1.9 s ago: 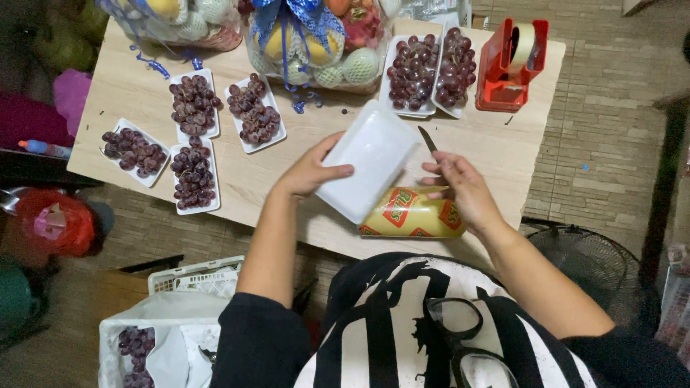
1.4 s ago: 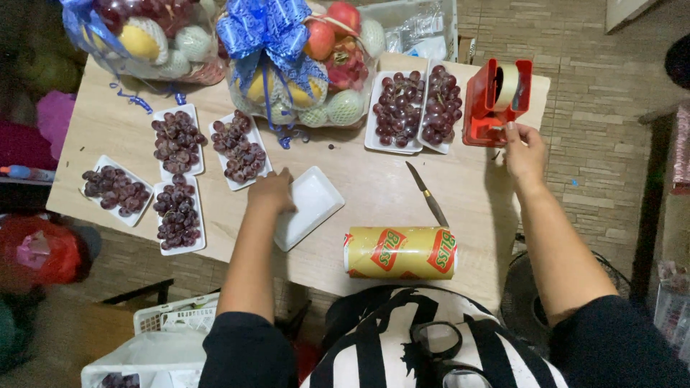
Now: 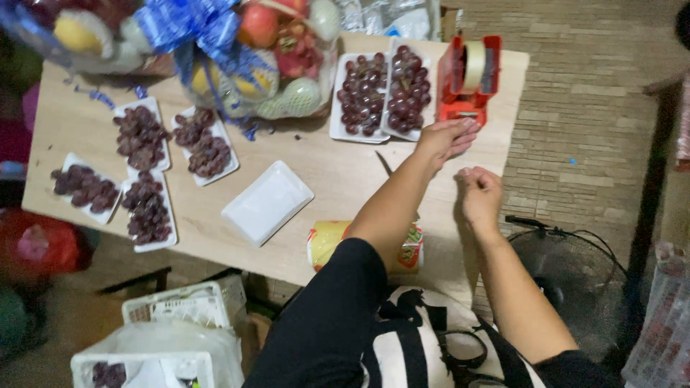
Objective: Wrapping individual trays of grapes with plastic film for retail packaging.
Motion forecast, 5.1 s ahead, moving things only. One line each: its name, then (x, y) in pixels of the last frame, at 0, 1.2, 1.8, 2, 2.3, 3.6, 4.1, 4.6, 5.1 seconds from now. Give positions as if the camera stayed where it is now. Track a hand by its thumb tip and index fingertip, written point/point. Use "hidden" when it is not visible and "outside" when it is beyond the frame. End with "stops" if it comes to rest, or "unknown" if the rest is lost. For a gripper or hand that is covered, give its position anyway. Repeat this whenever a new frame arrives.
white foam tray of red grapes: (267, 203) (264, 198) (272, 198) (268, 203) (268, 203) (268, 203) (268, 203) (274, 192) (283, 191)
left hand: (473, 118)/(473, 119) (259, 176)/(256, 168) (249, 171)/(242, 154) (268, 155)/(262, 140) (438, 118)/(453, 132) (476, 119)/(475, 119) (373, 136)/(367, 126) (212, 192)/(210, 188) (215, 195)/(193, 185)
right hand: (463, 167)/(463, 173) (282, 214)/(297, 193) (294, 204)/(298, 186) (366, 160)/(372, 159) (477, 101)/(482, 112) (461, 179)/(459, 184) (390, 196)/(391, 193) (257, 236)/(258, 225) (264, 233)/(264, 230)

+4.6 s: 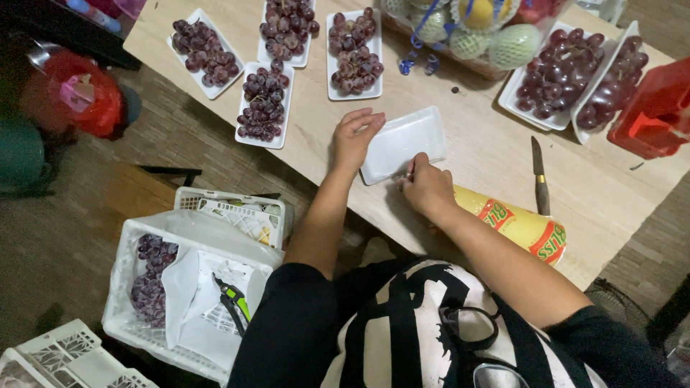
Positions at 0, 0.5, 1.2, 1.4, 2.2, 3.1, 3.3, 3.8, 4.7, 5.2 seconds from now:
white foam tray of red grapes: (403, 144) (405, 146) (398, 150) (387, 157) (613, 67) (590, 68) stops
white foam tray of red grapes: (355, 54) (355, 54) (355, 54) (355, 54) (355, 54) (363, 130) (374, 172) (433, 213) (453, 210) (453, 210)
yellow roll of plastic film: (505, 226) (505, 226) (505, 226) (505, 226) (505, 226) (501, 229) (512, 198) (491, 144) (492, 150) (484, 144)
small knife with dark handle: (540, 176) (540, 176) (540, 176) (540, 176) (540, 176) (540, 176) (540, 176) (540, 176) (582, 200) (581, 198)
left hand: (385, 120)/(380, 114) (377, 123)/(346, 104) (367, 142)/(350, 151) (350, 129)/(374, 137) (417, 122)/(413, 113) (336, 156)/(334, 133) (341, 194)/(346, 170) (398, 229)/(404, 208) (476, 120)/(472, 118) (485, 123)/(480, 123)
right hand: (403, 183)/(410, 172) (393, 182)/(392, 178) (424, 142)/(438, 125) (421, 177)/(419, 158) (611, 64)/(642, 67) (553, 235)/(554, 231) (565, 211)/(563, 210) (549, 143)/(548, 148) (582, 229)/(612, 218) (507, 136)/(523, 105)

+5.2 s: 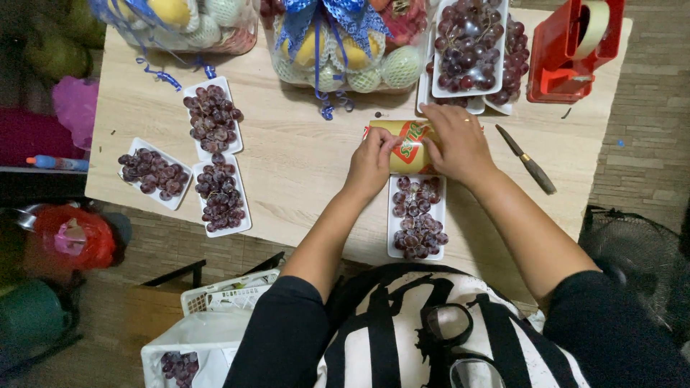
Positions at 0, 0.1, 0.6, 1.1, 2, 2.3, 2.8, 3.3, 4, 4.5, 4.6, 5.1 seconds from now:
white foam tray of red grapes: (417, 216) (417, 216) (417, 216) (417, 216) (417, 216) (417, 216) (417, 216) (417, 216) (420, 220) (425, 244) (427, 244) (442, 252)
yellow roll of plastic film: (418, 147) (423, 150) (420, 149) (419, 154) (431, 170) stops
left hand: (394, 141)/(391, 143) (387, 141)/(385, 143) (372, 140)/(373, 140) (365, 172)/(368, 172) (389, 299)/(374, 286) (398, 284)/(391, 282) (396, 283)/(387, 249) (388, 242)/(382, 234) (377, 202)/(379, 207) (380, 240)/(412, 231) (378, 241)/(415, 233) (405, 215)/(374, 192)
right hand: (424, 140)/(422, 110) (416, 131)/(417, 126) (452, 143)/(459, 139) (480, 189)/(481, 187) (462, 302)/(472, 284) (434, 288)/(441, 284) (437, 289)/(446, 257) (447, 235)/(461, 232) (464, 202)/(442, 199) (423, 238)/(450, 231) (414, 244)/(448, 230) (442, 275)/(475, 238)

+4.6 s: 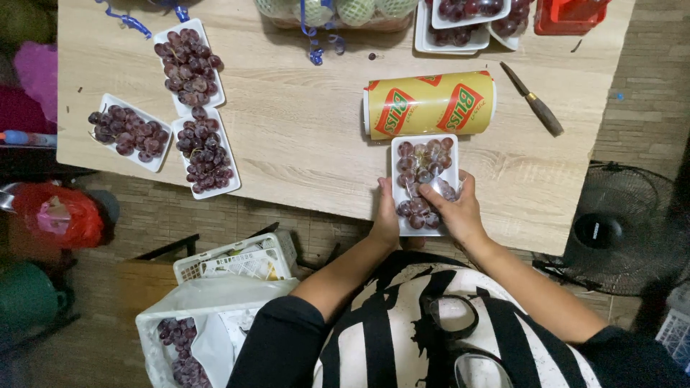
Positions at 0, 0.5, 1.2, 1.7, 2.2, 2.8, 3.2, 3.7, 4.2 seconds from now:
white foam tray of red grapes: (425, 185) (441, 193) (450, 146) (435, 112) (435, 93) (426, 90) (428, 86) (424, 86) (401, 77)
yellow roll of plastic film: (430, 106) (426, 108) (434, 204) (439, 178) stops
small knife with dark handle: (532, 98) (532, 98) (532, 98) (532, 98) (532, 98) (538, 121) (449, 172) (457, 161) (523, 122)
left hand: (374, 183)/(412, 173) (401, 160)/(368, 137) (409, 195)/(394, 187) (345, 89)/(359, 90) (431, 137)/(426, 99) (435, 144)/(422, 92) (433, 142)/(422, 93) (428, 147)/(416, 97) (418, 135)/(408, 91)
right hand: (412, 184)/(447, 171) (442, 215)/(476, 175) (449, 160)/(488, 128) (430, 128)/(472, 91) (488, 70)/(467, 71) (534, 141)/(557, 127) (465, 192)/(465, 183) (479, 184)/(463, 167) (517, 142)/(533, 118)

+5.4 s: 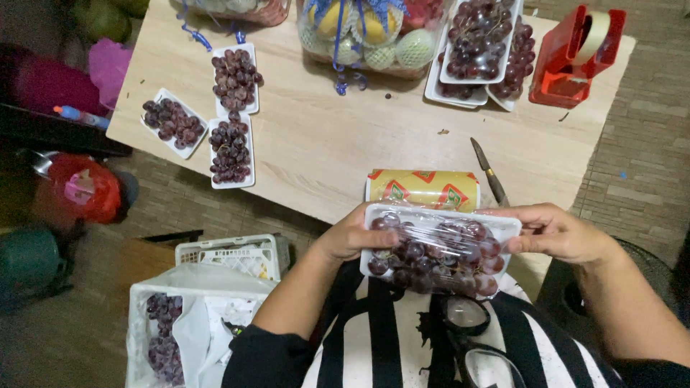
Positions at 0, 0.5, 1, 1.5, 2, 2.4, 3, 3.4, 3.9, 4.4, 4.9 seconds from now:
white foam tray of red grapes: (437, 250) (434, 261) (449, 275) (452, 267) (419, 196) (433, 179) (461, 254) (454, 263) (460, 263) (474, 261) (453, 255)
left hand: (399, 243)/(422, 204) (403, 259)/(431, 221) (414, 263)/(439, 246) (414, 255)/(421, 178) (375, 201)/(384, 177) (402, 212)/(376, 171) (425, 268)/(443, 214) (421, 302)/(442, 237) (431, 291)/(439, 243) (430, 298)/(460, 235) (435, 270)/(421, 240)
right hand: (511, 249)/(484, 216) (441, 245)/(443, 224) (460, 224)/(459, 208) (439, 224)/(434, 235) (474, 195)/(428, 195) (483, 177)/(455, 152) (477, 237)/(457, 225) (441, 245)/(436, 229) (415, 240)/(410, 219) (421, 178)/(414, 179) (415, 236)/(419, 235)

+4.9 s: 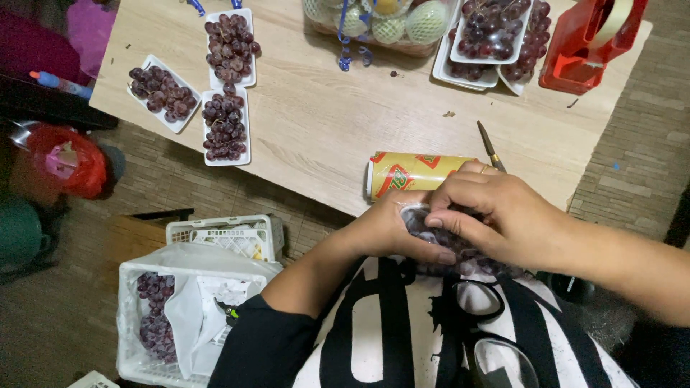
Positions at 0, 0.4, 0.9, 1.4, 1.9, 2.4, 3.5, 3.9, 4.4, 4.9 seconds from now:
white foam tray of red grapes: (466, 242) (462, 243) (477, 252) (487, 254) (518, 242) (466, 175) (453, 172) stops
yellow roll of plastic film: (423, 177) (423, 177) (423, 177) (423, 177) (427, 177) (331, 79) stops
left hand: (446, 257)/(432, 226) (442, 257)/(445, 232) (461, 253)/(465, 226) (447, 246)/(473, 205) (407, 175)/(367, 166) (353, 107)/(341, 96) (342, 187)/(344, 177) (357, 179)/(355, 168) (571, 64)/(585, 88) (605, 84)/(603, 86)
right hand: (431, 222)/(434, 221) (444, 212)/(435, 203) (424, 180)/(419, 182) (413, 215)/(406, 221) (495, 210)/(436, 202) (501, 159)/(509, 161) (574, 153)/(591, 152) (599, 53)/(595, 62) (597, 65)/(603, 67) (587, 146)/(574, 153)

